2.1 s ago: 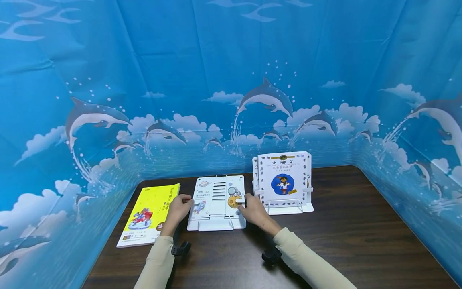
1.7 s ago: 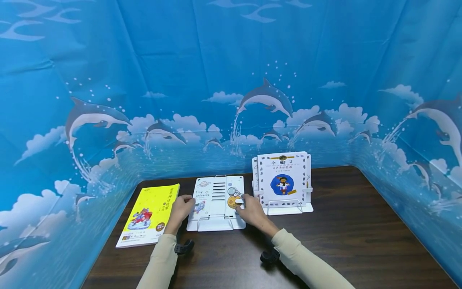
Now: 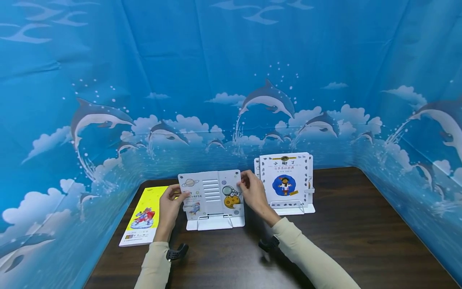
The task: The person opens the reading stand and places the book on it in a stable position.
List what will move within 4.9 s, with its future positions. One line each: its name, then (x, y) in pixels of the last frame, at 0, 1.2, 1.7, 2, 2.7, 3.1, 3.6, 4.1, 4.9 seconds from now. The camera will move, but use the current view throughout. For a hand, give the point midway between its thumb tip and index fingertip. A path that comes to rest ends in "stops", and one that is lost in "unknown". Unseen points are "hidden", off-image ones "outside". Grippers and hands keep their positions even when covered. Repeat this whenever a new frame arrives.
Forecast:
white reading stand with space cartoons: (212, 198) (201, 208) (197, 205) (198, 204) (197, 202) (197, 204) (198, 204) (202, 202) (213, 197)
left hand: (180, 188) (185, 175) (189, 171) (186, 176) (188, 200) (187, 199) (184, 201) (180, 204) (176, 184)
right hand: (233, 181) (201, 213) (187, 215) (188, 215) (188, 215) (199, 191) (206, 168) (206, 163) (225, 164)

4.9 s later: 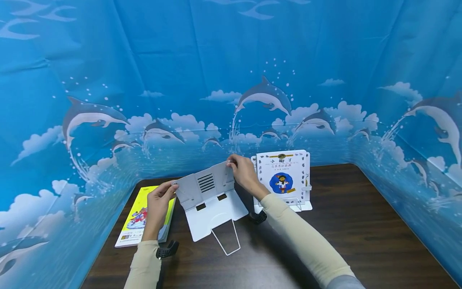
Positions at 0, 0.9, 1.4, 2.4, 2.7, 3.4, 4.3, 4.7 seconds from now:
left hand: (172, 183) (179, 171) (179, 171) (181, 171) (181, 171) (181, 172) (179, 180) (179, 182)
right hand: (221, 163) (232, 163) (208, 246) (210, 242) (209, 225) (216, 208) stops

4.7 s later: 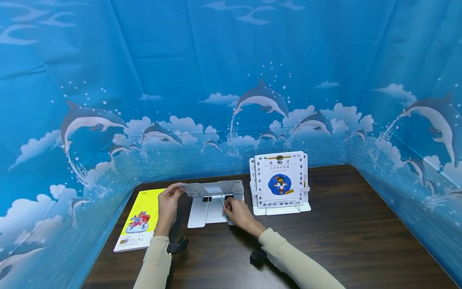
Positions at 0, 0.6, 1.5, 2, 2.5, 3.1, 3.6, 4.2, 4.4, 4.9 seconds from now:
left hand: (178, 185) (178, 185) (177, 192) (186, 203) (209, 212) (217, 209) (201, 178) (204, 168) (204, 170) (197, 171)
right hand: (219, 210) (233, 189) (231, 171) (225, 162) (214, 159) (208, 161) (222, 176) (217, 207) (218, 207) (220, 204)

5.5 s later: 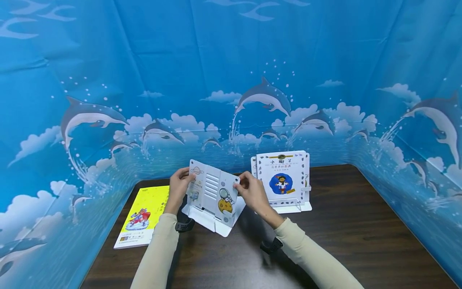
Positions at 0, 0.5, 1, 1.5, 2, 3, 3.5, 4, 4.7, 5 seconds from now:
white reading stand with space cartoons: (214, 196) (215, 189) stops
yellow book: (147, 214) (147, 214) (147, 214) (147, 214) (147, 214) (147, 214) (153, 213) (154, 211) (157, 208) (160, 201)
left hand: (187, 171) (185, 173) (185, 174) (185, 174) (176, 180) (122, 222) (128, 228) (129, 223) (134, 217) (134, 206)
right hand: (230, 184) (234, 165) (235, 162) (235, 161) (231, 166) (181, 214) (172, 220) (171, 222) (172, 215) (177, 207)

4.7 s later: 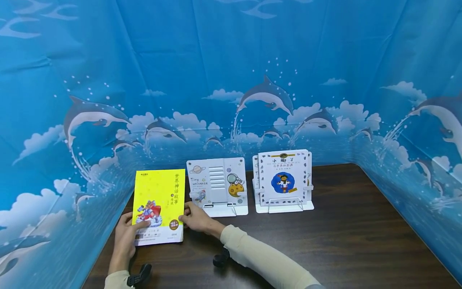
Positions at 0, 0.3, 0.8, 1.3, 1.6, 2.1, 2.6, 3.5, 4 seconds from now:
yellow book: (159, 206) (162, 199) (175, 187) (188, 175) (196, 167) (207, 160) (212, 165) (207, 168) (209, 169)
left hand: (136, 215) (137, 204) (152, 192) (168, 183) (176, 175) (187, 169) (191, 172) (189, 177) (189, 176)
right hand: (174, 213) (178, 206) (194, 191) (209, 177) (217, 169) (227, 164) (230, 168) (228, 169) (231, 174)

